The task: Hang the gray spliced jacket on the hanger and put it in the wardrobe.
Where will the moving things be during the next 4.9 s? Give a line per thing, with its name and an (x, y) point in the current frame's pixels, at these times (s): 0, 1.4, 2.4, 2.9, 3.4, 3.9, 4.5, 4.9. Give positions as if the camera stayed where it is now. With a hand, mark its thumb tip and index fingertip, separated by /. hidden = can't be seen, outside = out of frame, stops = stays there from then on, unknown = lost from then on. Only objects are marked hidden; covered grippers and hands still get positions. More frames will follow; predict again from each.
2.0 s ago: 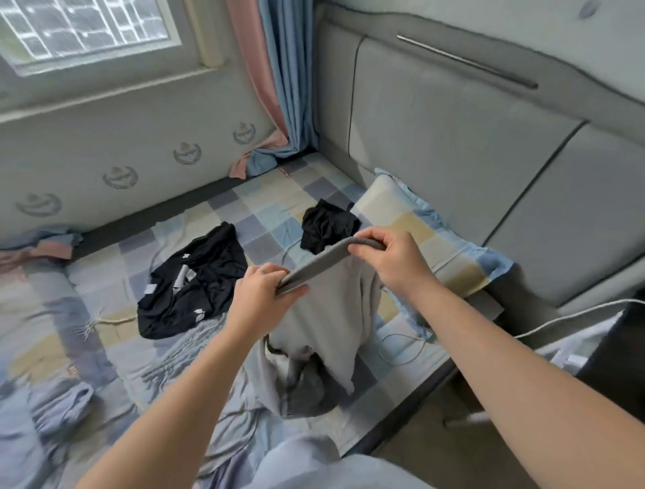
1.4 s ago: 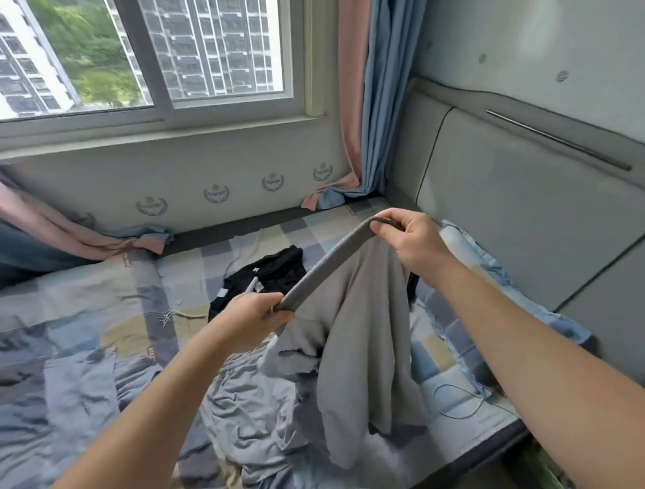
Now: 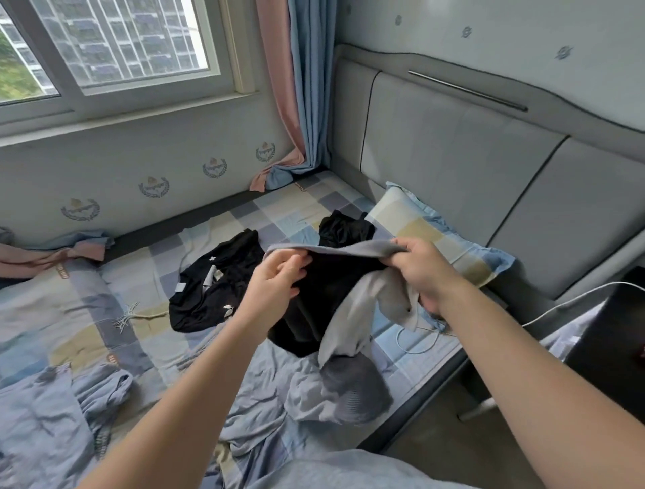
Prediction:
gray spliced jacket: (341, 318) (349, 337) (383, 331) (389, 326) (327, 335) (316, 361) (384, 367) (387, 367)
left hand: (295, 255)/(308, 253) (323, 244)/(331, 261) (366, 305)/(352, 284) (363, 298)/(359, 295) (315, 250)/(314, 258) (293, 257)/(298, 261) (378, 322)/(365, 300) (350, 267)/(334, 292)
right hand: (383, 261)/(374, 262) (388, 249)/(381, 248) (392, 245)/(387, 255) (410, 216)/(412, 230) (371, 261)/(376, 250) (370, 345)/(365, 349) (372, 268)/(373, 284) (405, 294)/(404, 288)

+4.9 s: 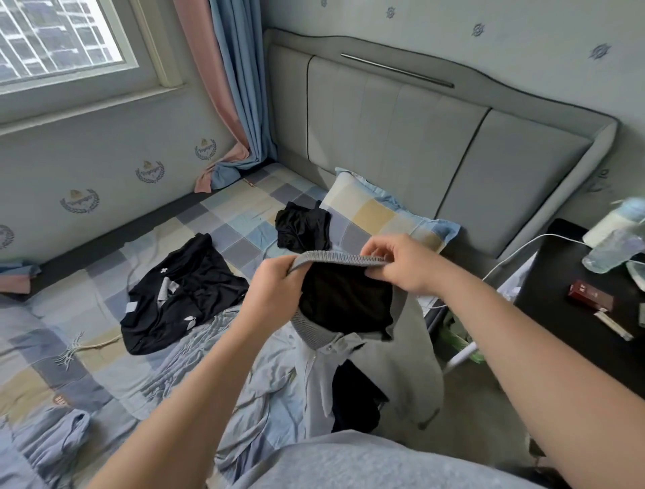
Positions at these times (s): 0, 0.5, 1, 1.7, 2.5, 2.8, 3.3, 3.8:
gray spliced jacket: (358, 348) (320, 346) (441, 409) outside hidden hidden hidden hidden
left hand: (308, 257)/(295, 284) (286, 258)/(279, 281) (413, 331)/(407, 351) outside unknown
right hand: (366, 275)/(364, 269) (392, 304)/(387, 298) (547, 380)/(530, 374) unknown

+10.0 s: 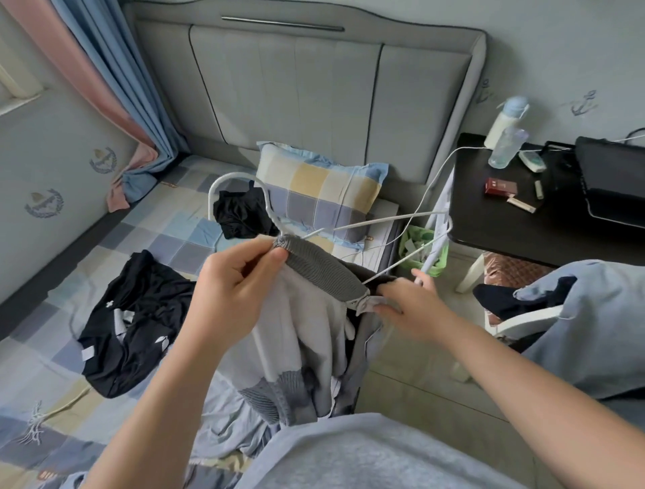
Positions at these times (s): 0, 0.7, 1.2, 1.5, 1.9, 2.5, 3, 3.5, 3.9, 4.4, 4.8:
gray spliced jacket: (302, 338) (314, 345) (351, 308) (351, 309) (356, 317) (331, 323) (358, 307) (504, 373) outside outside outside
white wire hanger: (297, 242) (303, 272) (298, 229) (341, 226) (361, 222) (378, 254) (450, 247) (569, 316) outside outside outside
left hand: (280, 248)/(279, 262) (294, 278)/(287, 301) (289, 236)/(303, 240) (321, 236)/(318, 255) (311, 237)/(319, 227) (309, 245)/(311, 259) (284, 257)/(285, 263) (456, 267)/(458, 265) outside/(644, 359) outside outside
right hand: (377, 301)/(388, 310) (392, 238)/(387, 250) (421, 221)/(413, 196) (404, 237)/(427, 249) (391, 231)/(415, 251) (357, 254)/(353, 254) (428, 242)/(427, 243) (547, 306)/(547, 323) outside outside outside

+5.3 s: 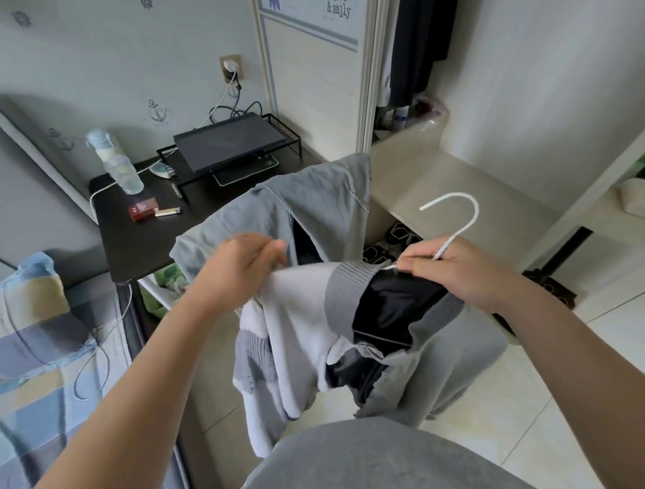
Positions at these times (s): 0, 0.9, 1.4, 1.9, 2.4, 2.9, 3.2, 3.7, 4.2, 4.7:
gray spliced jacket: (358, 343) (340, 314) (340, 304) (391, 301) (407, 266) (433, 234) (470, 179) (499, 45) outside outside
white wire hanger: (418, 265) (337, 228) (349, 222) (422, 222) (443, 163) (491, 129) (544, 33) outside outside outside
left hand: (284, 242)/(277, 268) (267, 250)/(279, 241) (270, 241)/(276, 235) (341, 229)/(347, 234) (376, 174)/(380, 180) (425, 146)/(436, 133) (448, 101)/(463, 92) outside outside outside
right hand: (397, 261)/(395, 278) (456, 265)/(463, 265) (441, 269)/(454, 233) (493, 264)/(486, 273) (503, 219)/(511, 247) (548, 190)/(534, 201) (556, 92)/(542, 104) outside outside outside

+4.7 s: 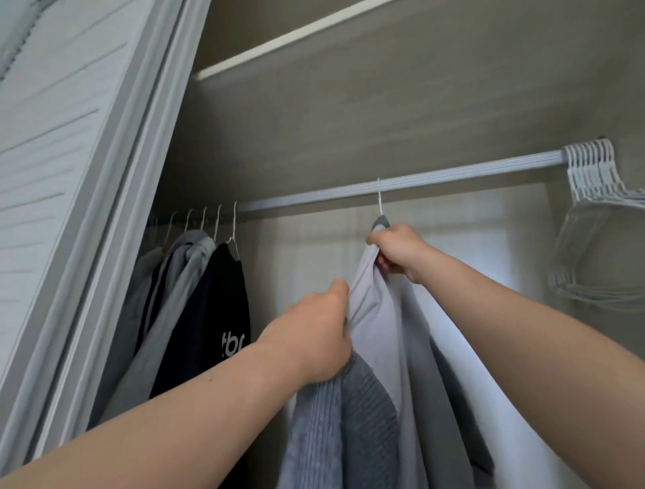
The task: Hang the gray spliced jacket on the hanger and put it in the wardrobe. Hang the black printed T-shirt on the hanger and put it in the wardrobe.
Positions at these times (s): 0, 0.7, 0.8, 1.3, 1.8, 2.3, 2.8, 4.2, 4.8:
gray spliced jacket: (378, 378) (323, 382) (312, 382) (221, 387) (192, 416) outside hidden hidden hidden
white wire hanger: (381, 222) (361, 226) (346, 228) (246, 239) (238, 243) (158, 244) hidden hidden hidden
left hand: (340, 325)/(338, 312) (260, 373)/(261, 346) (240, 373)/(247, 346) (176, 368)/(203, 335) (156, 388)/(184, 345) unknown
right hand: (370, 242)/(375, 247) (300, 266)/(333, 249) (290, 268)/(311, 258) (268, 272)/(260, 263) (232, 287)/(235, 271) outside unknown

